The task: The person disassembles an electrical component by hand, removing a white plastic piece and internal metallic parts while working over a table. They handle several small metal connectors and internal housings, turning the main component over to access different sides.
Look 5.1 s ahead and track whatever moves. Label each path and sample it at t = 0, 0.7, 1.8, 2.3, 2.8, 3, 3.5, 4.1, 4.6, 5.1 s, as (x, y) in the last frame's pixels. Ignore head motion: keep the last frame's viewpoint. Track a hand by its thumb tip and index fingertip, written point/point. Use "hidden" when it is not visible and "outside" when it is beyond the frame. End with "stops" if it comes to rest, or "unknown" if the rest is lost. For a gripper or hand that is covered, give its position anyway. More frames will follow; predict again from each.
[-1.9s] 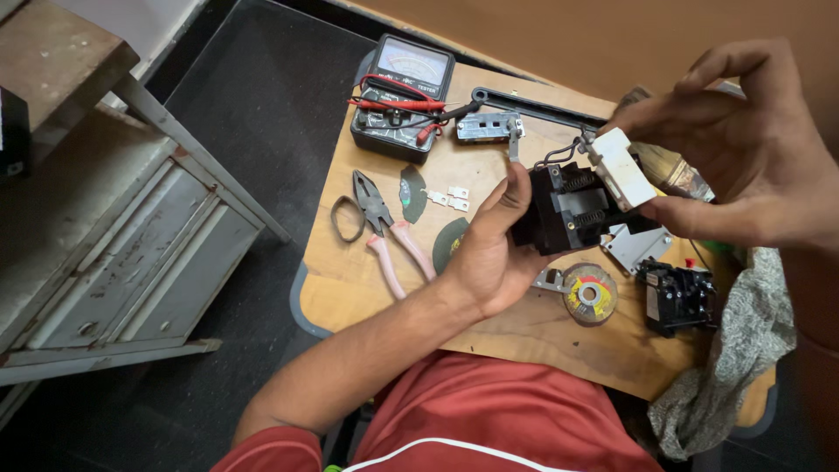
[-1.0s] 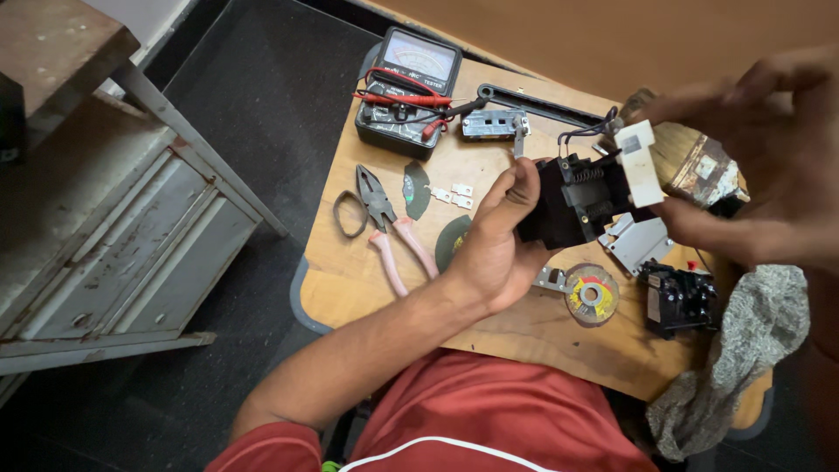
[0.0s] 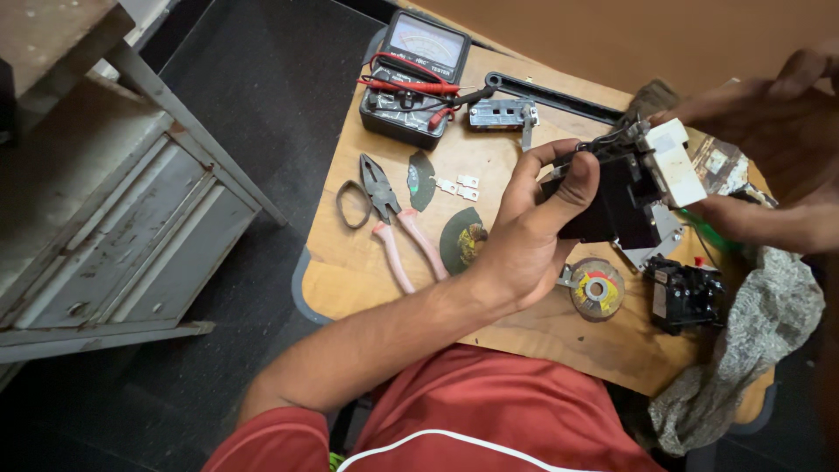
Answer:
black contactor housing: (607, 199) (614, 198) (626, 209) (638, 219) (630, 240) (622, 243) (605, 234) (618, 244) (634, 232) (612, 205)
white plastic coil with wires: (674, 164) (679, 165) (683, 212) (688, 246) (657, 267) (641, 267) (626, 245) (619, 265) (623, 253) (603, 216)
left hand: (574, 169)/(580, 146) (578, 162)/(593, 151) (636, 235)/(613, 149) (665, 294)/(622, 166) (671, 327)/(635, 189) (657, 313)/(628, 188) (613, 232)/(615, 184) (595, 270)/(616, 188) (601, 269)/(608, 190) (598, 246)/(577, 176)
right hand: (691, 199)/(724, 108) (698, 196)/(745, 105) (668, 245)/(718, 180) (653, 272)/(759, 272) (654, 287)/(718, 314) (642, 292)/(696, 308) (621, 278)/(728, 242) (614, 304)/(633, 206) (622, 288)/(675, 208) (620, 254)/(637, 166)

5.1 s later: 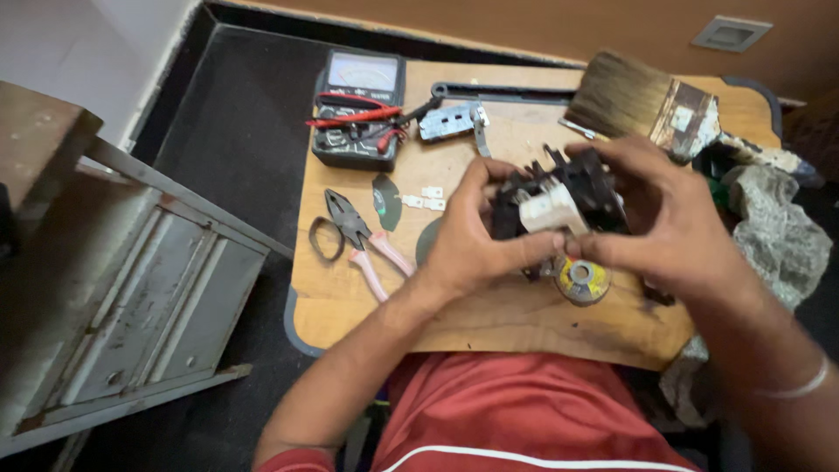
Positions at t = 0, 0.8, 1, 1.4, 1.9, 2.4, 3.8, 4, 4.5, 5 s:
black contactor housing: (557, 199) (493, 197) (495, 195) (488, 190) (491, 204) (490, 209) (503, 208) (506, 207) stops
white plastic coil with wires: (551, 212) (487, 196) (487, 194) (480, 192) (484, 206) (484, 209) (490, 210) (493, 208) (501, 208) (502, 210)
small metal clip: (576, 171) (576, 171) (574, 173) (570, 176) (585, 176) hidden (496, 213) stops
left hand: (551, 244)/(521, 176) (485, 204)/(460, 181) (486, 209)/(459, 187) (480, 202)/(451, 183) (486, 213)/(458, 195) (485, 215)/(458, 198) (504, 228)/(471, 206) (498, 224)/(472, 205) (501, 232)/(475, 205) (502, 237)/(476, 206)
right hand: (571, 249)/(574, 154) (581, 176)/(566, 157) (582, 179)/(578, 159) (576, 178)/(579, 149) (613, 168)/(598, 156) (605, 170)/(597, 157) (521, 225)/(526, 213) (519, 227)/(525, 210) (525, 226)/(535, 212) (525, 227)/(536, 213)

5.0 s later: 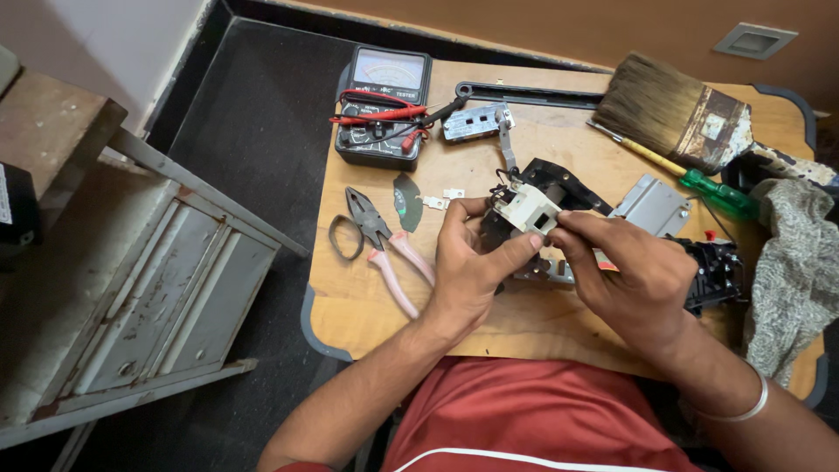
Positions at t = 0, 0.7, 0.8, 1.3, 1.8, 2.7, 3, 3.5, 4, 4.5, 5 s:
black contactor housing: (540, 207) (529, 214) (528, 213) (530, 211) (528, 216) (503, 207) (501, 206) (505, 207) (515, 222) (519, 235) (523, 236)
white plastic coil with wires: (530, 211) (520, 216) (519, 217) (520, 215) (520, 220) (498, 206) (498, 205) (501, 206) (519, 214) stops
small metal clip: (545, 220) (535, 226) (534, 226) (535, 224) (533, 231) (511, 213) (512, 212) (516, 215) hidden hidden hidden
gray E-shaped iron core: (545, 270) (545, 270) (545, 270) (545, 270) (545, 270) (542, 271) (542, 271) (618, 245) (561, 236) (531, 207) (526, 209)
left hand: (530, 239)/(502, 207) (520, 237)/(490, 207) (521, 238)/(490, 205) (521, 243)/(490, 187) (523, 242)/(492, 192) (500, 226)/(467, 182) (501, 226)/(469, 184) (505, 225)/(471, 184) (521, 235)/(491, 197) (515, 233)/(500, 204) (510, 226)/(505, 205)
right hand: (555, 230)/(568, 216) (568, 243)/(554, 219) (562, 249)/(553, 221) (544, 253)/(550, 220) (541, 258)/(552, 225) (558, 304)/(552, 256) (555, 290)/(549, 256) (641, 246)/(608, 229) (582, 247)/(563, 209) (558, 222)/(545, 185) (559, 224)/(547, 193)

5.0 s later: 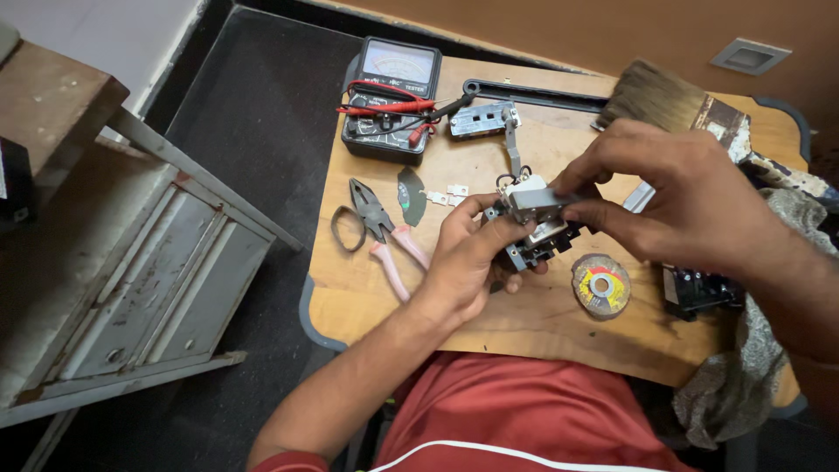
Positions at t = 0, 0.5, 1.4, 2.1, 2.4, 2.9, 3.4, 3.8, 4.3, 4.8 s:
black contactor housing: (532, 233) (543, 236) (544, 239) (550, 241) (544, 241) (548, 243) (535, 246) (535, 250) (535, 238) (525, 227)
white plastic coil with wires: (534, 210) (540, 214) (539, 212) (543, 216) (541, 216) (542, 220) (536, 214) (535, 221) (537, 229) (527, 219)
gray E-shaped iron core: (543, 203) (543, 200) (542, 213) (547, 218) (549, 214) (546, 209) (536, 221) (532, 238) (559, 289) (664, 288)
left hand: (521, 222)/(514, 202) (523, 219)/(530, 212) (499, 209)/(539, 215) (508, 202)/(533, 220) (509, 206)/(531, 218) (507, 213)/(526, 218) (504, 205)/(545, 227) (520, 218)/(523, 222) (524, 234)/(515, 208) (523, 226)/(499, 191)
right hand: (572, 220)/(562, 189) (577, 216)/(572, 199) (576, 230)/(573, 215) (581, 234)/(575, 220) (586, 223)/(581, 214) (581, 227)/(580, 211) (570, 238)/(568, 224) (574, 246)/(556, 234) (590, 266)/(598, 270) (663, 247)/(638, 274)

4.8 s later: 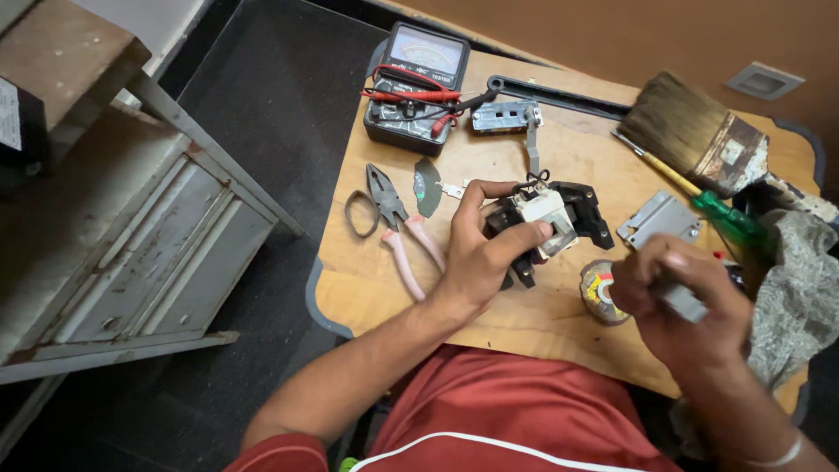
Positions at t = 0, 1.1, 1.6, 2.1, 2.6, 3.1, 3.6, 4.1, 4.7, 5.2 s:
black contactor housing: (544, 228) (561, 235) (562, 236) (559, 236) (550, 233) (551, 244) (551, 251) stops
white plastic coil with wires: (547, 220) (559, 231) (561, 232) (559, 232) (555, 228) (565, 236) (565, 232) (569, 230) stops
small metal clip: (557, 232) (568, 250) (569, 251) (567, 250) (563, 242) (572, 253) hidden hidden hidden hidden
gray E-shaped iron core: (679, 299) (580, 298) (580, 298) (580, 298) (657, 276) (624, 251) (585, 237) (592, 241) (584, 238) (579, 238)
left hand: (543, 227)/(520, 191) (559, 248)/(533, 197) (554, 252)/(533, 199) (552, 252)/(530, 196) (545, 244)/(525, 199) (555, 250)/(532, 209) (550, 243)/(536, 210) (551, 241)/(547, 217) (535, 227)/(544, 213) (547, 225)/(548, 218)
right hand: (680, 259)/(652, 284) (589, 250)/(594, 231) (586, 253)/(598, 236) (583, 259)/(594, 234) (691, 283)/(654, 257) (640, 269)/(640, 235) (617, 255)/(607, 220) (615, 255)/(646, 238) (612, 253)/(604, 230) (603, 258)/(594, 234)

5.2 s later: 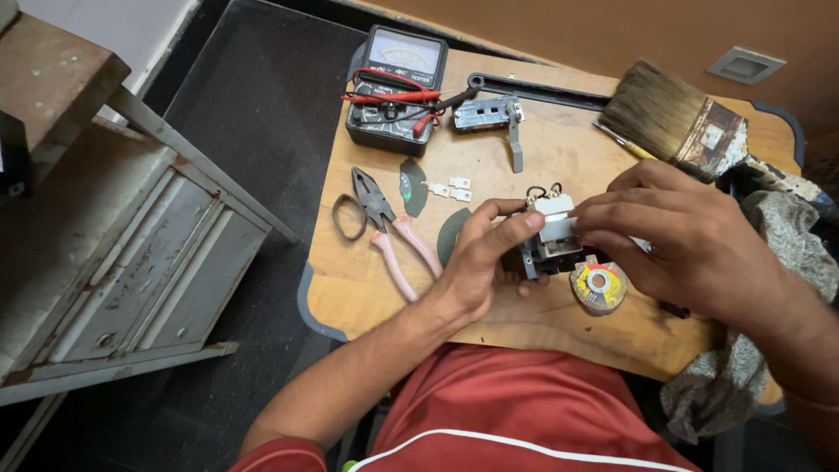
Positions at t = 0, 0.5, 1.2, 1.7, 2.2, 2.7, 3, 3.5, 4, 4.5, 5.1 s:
black contactor housing: (544, 244) (541, 245) (546, 250) (542, 247) (550, 234) (563, 228) (573, 224) (577, 223) (572, 226) (551, 218) (519, 189)
white plastic coil with wires: (553, 216) (554, 216) (555, 221) (555, 218) (560, 222) (569, 232) (578, 234) (578, 239) (577, 242) (554, 225) (516, 191)
gray E-shaped iron core: (561, 229) (560, 231) (556, 232) (556, 235) (582, 243) (584, 263) (573, 264) (574, 264) (573, 266) (555, 253) (528, 218)
left hand: (531, 218)/(535, 210) (535, 224)/(529, 206) (535, 220)/(535, 215) (540, 227)/(537, 212) (542, 254)/(520, 165) (553, 277)/(529, 165) (574, 285)/(545, 187) (569, 286)/(551, 193) (568, 286)/(546, 195) (560, 265)/(534, 193) (530, 225)/(501, 169)
right hand: (588, 247)/(577, 224) (589, 251)/(578, 228) (581, 250)/(575, 227) (590, 248)/(565, 235) (632, 248)/(620, 185) (608, 265)/(598, 183) (609, 272)/(617, 181) (606, 277)/(630, 184) (602, 279)/(618, 189) (587, 276)/(601, 187) (635, 244)/(668, 170)

